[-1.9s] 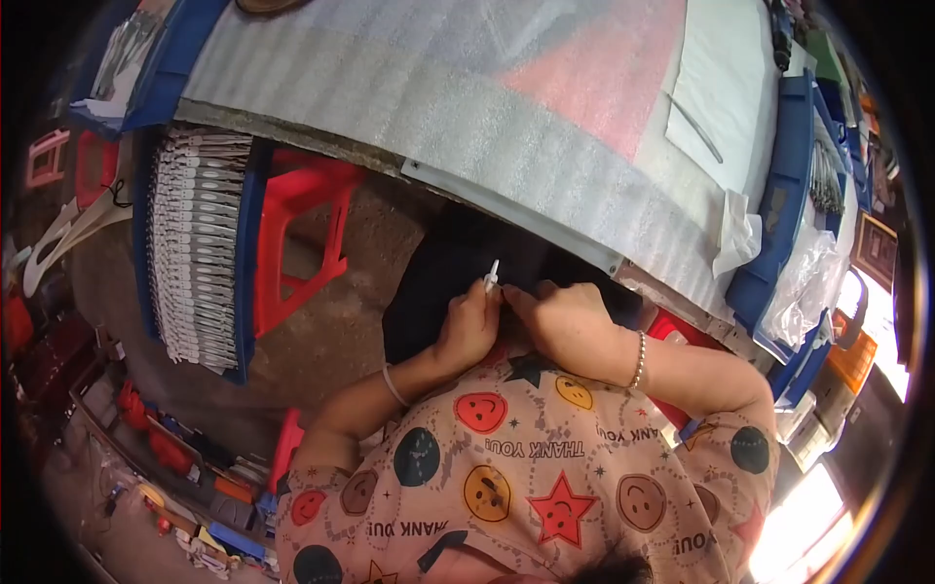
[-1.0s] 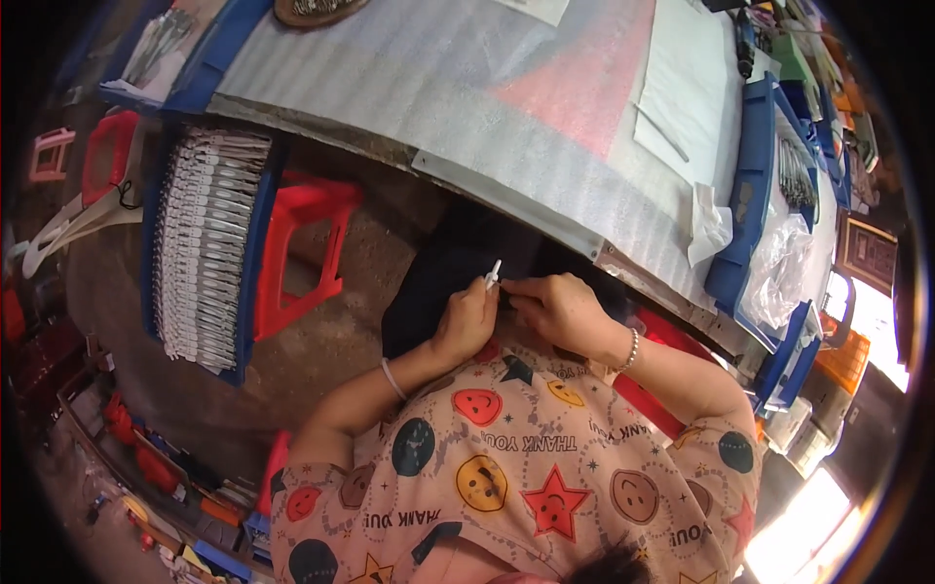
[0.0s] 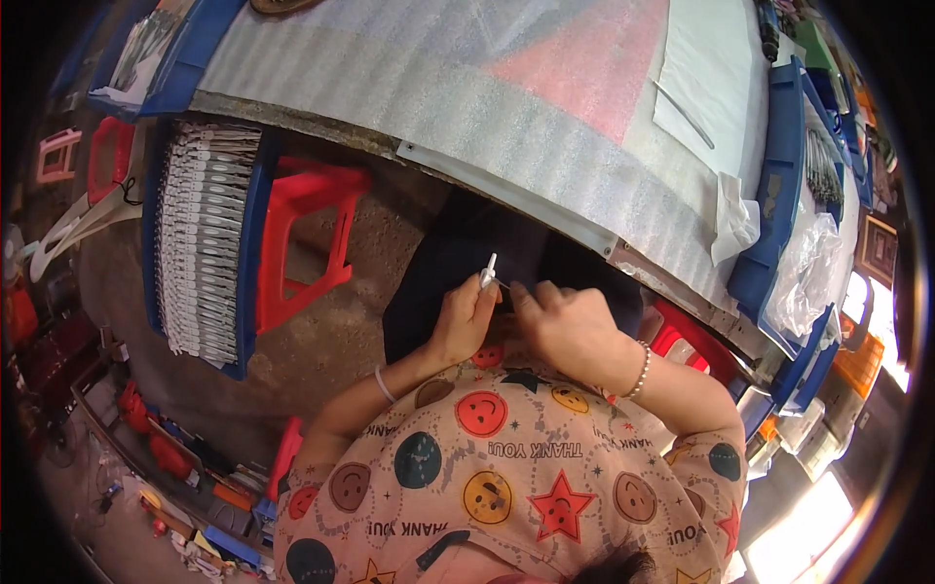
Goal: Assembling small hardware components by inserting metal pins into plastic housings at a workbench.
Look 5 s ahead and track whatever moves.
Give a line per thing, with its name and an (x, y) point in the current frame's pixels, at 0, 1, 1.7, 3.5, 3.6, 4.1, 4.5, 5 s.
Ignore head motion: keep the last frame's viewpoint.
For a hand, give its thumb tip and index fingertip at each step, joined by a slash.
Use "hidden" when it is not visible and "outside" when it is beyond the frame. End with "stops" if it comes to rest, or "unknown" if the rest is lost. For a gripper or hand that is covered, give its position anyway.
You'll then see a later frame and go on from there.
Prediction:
metal drawing compass with white plastic head: (486, 277) (485, 277) (483, 281) (499, 294) (500, 294) (499, 282) (492, 293) (489, 291)
small screwdriver with wrapped handle: (507, 288) hidden (541, 287) (555, 296) stops
left hand: (494, 285)/(495, 296) (493, 285)/(491, 292) (488, 287)/(505, 288) (487, 309)/(490, 297) (485, 310)/(488, 299) (484, 298)/(487, 283) (478, 309)/(479, 294) (481, 307)/(484, 292)
right hand: (533, 315)/(523, 292) (520, 326)/(514, 290) (535, 327)/(526, 310) (477, 332)/(481, 347) (477, 334)/(482, 349) (476, 322)/(483, 338) (472, 334)/(484, 352) (471, 333)/(485, 350)

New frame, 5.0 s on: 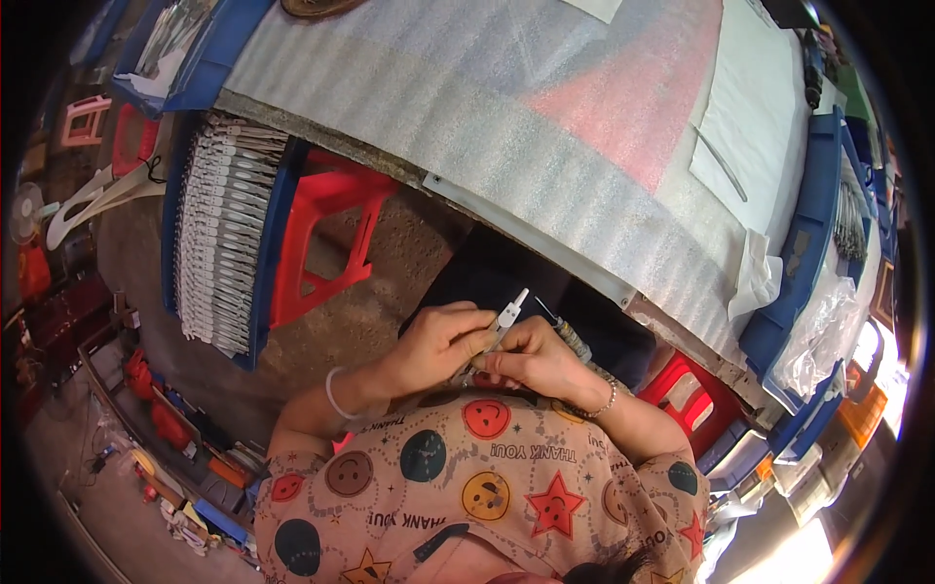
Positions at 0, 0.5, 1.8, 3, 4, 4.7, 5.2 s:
metal drawing compass with white plastic head: (504, 321) (492, 325) (504, 347) (512, 362) (515, 373) (489, 340) (371, 336)
small screwdriver with wrapped handle: (567, 333) (562, 329) hidden hidden (536, 345) (536, 345) hidden
crumpled white wiping cloth: (755, 277) (755, 277) (530, 326) (536, 345) (567, 331) (760, 275) hidden
left hand: (494, 338)/(499, 322) (484, 338)/(498, 344) (499, 356)/(505, 333) (504, 371)/(503, 374) (497, 387)/(508, 382) (472, 364)/(499, 351) (391, 347)/(372, 270)
right hand: (481, 360)/(493, 378) (569, 358)/(564, 350) (528, 363)/(525, 347) (557, 370)/(548, 357) (579, 357)/(571, 340) (729, 321)/(736, 285) (391, 332)/(376, 329)

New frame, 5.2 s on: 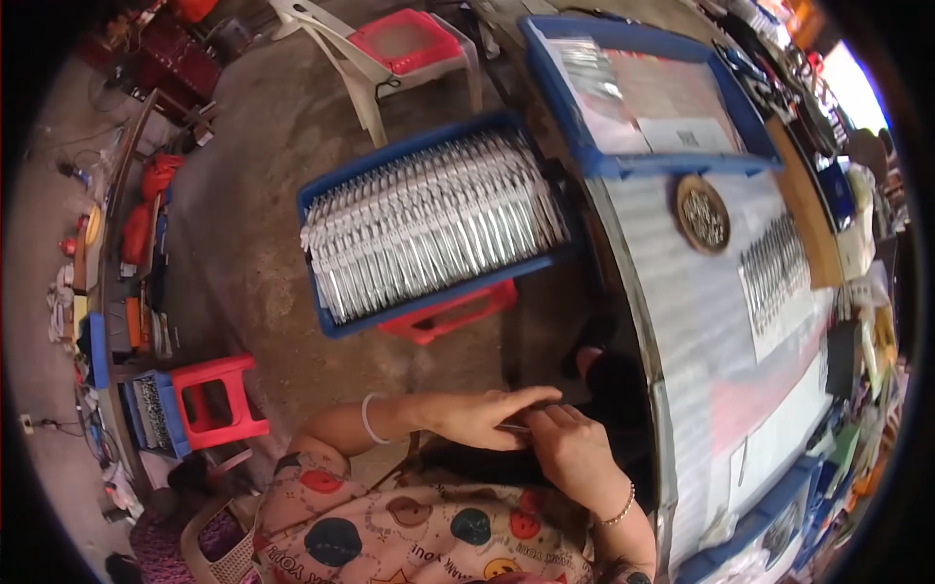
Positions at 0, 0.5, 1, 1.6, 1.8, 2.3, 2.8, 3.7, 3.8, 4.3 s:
metal drawing compass with white plastic head: (517, 425) (526, 165) (517, 148) hidden hidden hidden hidden hidden hidden hidden
small screwdriver with wrapped handle: hidden hidden hidden hidden hidden hidden (596, 470) (604, 486) (605, 489) (610, 499)
metal drawing compass with white plastic head: hidden hidden hidden hidden hidden hidden hidden (792, 264) (805, 284) (616, 470)
left hand: (522, 442)/(561, 387) (453, 263)/(443, 237) (451, 270)/(442, 247) (452, 267)/(446, 247) (454, 267)/(449, 248) (442, 262)/(438, 246) (657, 352)/(684, 344) (788, 262)/(793, 263) (795, 285)/(806, 284) (609, 470)/(613, 473)
right hand: (539, 435)/(534, 425) (537, 180)/(538, 168) (524, 140)/(522, 136) (520, 140)/(520, 134) (525, 153)/(525, 140) (589, 461)/(607, 445) (581, 471)/(587, 465) (562, 473)/(571, 461) (568, 472)/(572, 458) (590, 499)/(597, 490)

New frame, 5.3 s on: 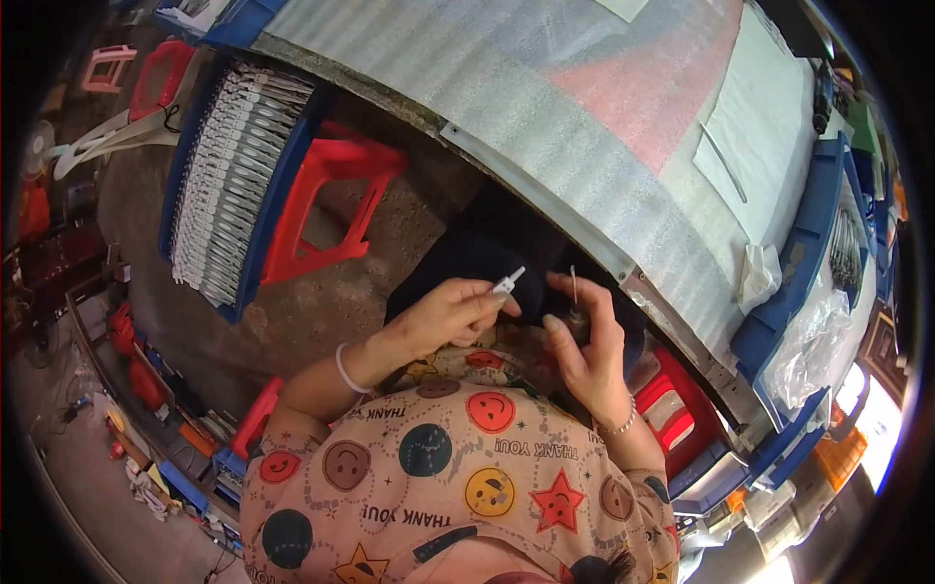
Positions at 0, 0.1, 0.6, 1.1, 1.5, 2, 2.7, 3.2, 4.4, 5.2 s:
small screwdriver with wrapped handle: (577, 315) (567, 329) (506, 359) (571, 337) (542, 316) (538, 310) (533, 308) (532, 294) (535, 301) (528, 293)
metal drawing compass with white plastic head: (501, 288) (499, 283) (492, 263) (501, 287) (501, 284) (502, 287) (501, 285) stops
left hand: (501, 301)/(513, 318) (500, 294)/(514, 308) (492, 272)/(507, 284) (505, 297)/(518, 311) (506, 294)/(518, 310) (509, 296)/(517, 311) (504, 294)/(496, 297) (507, 291)/(499, 293) (505, 288)/(505, 306) (504, 290)/(504, 305)
right hand: (549, 321)/(563, 283) (552, 337)/(565, 295) (498, 366)/(492, 354) (565, 362)/(565, 318) (556, 349)/(550, 318) (558, 342)/(551, 307) (530, 330)/(531, 295) (534, 323)/(529, 287) (552, 346)/(540, 305) (549, 331)/(541, 298)

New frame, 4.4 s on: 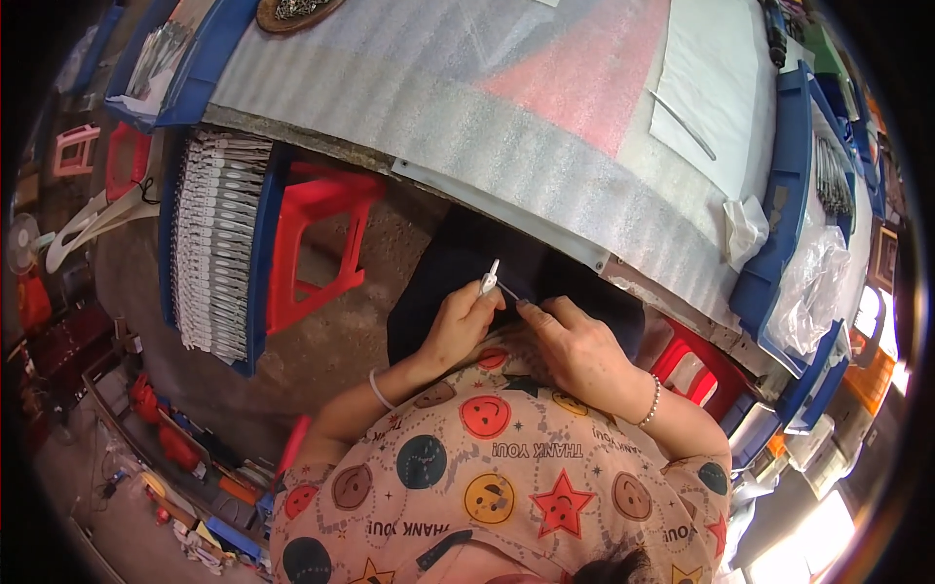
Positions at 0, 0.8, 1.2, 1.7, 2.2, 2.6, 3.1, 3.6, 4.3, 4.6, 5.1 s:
small screwdriver with wrapped handle: (523, 304) (516, 297) (519, 298) (508, 291) (509, 290) (521, 308) (521, 304) stops
right hand: (549, 343)/(528, 306) (543, 330)/(529, 299) (534, 317)/(525, 295) (527, 330)/(514, 290) (526, 309)/(519, 286) (544, 348)/(526, 310) (546, 344)/(527, 306) (539, 329)/(528, 306) (531, 333)/(528, 295) (531, 336)/(529, 291) (533, 319)/(524, 295)

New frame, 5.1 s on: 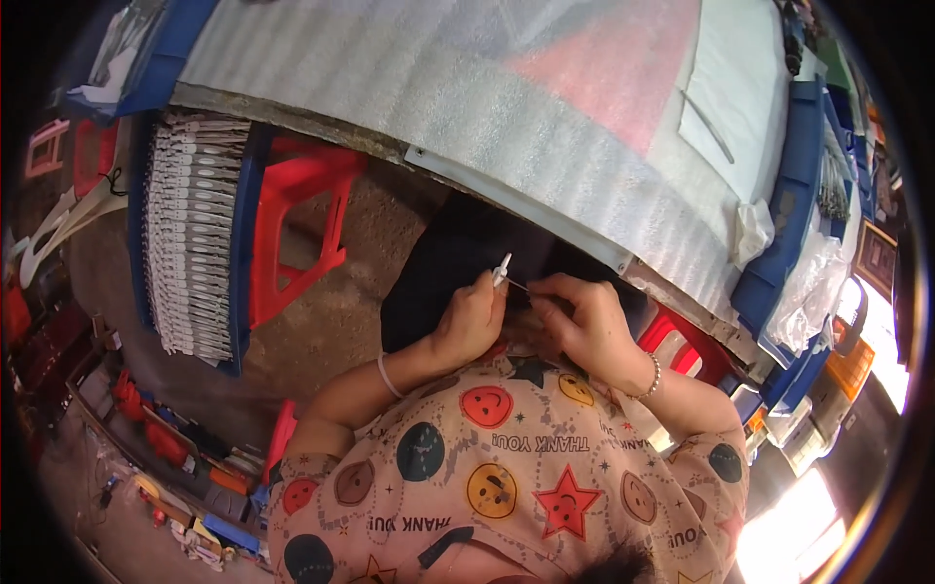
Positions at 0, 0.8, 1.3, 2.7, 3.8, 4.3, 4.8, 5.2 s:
small screwdriver with wrapped handle: (529, 291) hidden hidden hidden (531, 296) (572, 319) stops
metal drawing compass with white plastic head: (498, 276) (503, 274) (499, 269) (499, 275) (494, 273) (509, 280) (509, 295) (509, 294)
left hand: (503, 286)/(496, 289) (507, 282)/(501, 285) (504, 278)/(499, 281) (502, 281)/(499, 289) (501, 282)/(501, 289) (507, 305)/(508, 293) (493, 313)/(497, 298) (496, 309)/(498, 295)
right hand: (543, 312)/(534, 287) (534, 323)/(529, 284) (531, 307)/(523, 275) (533, 326)/(523, 285) (547, 316)/(535, 290) (487, 328)/(490, 338) (482, 337)/(490, 348) (486, 336)/(491, 346)

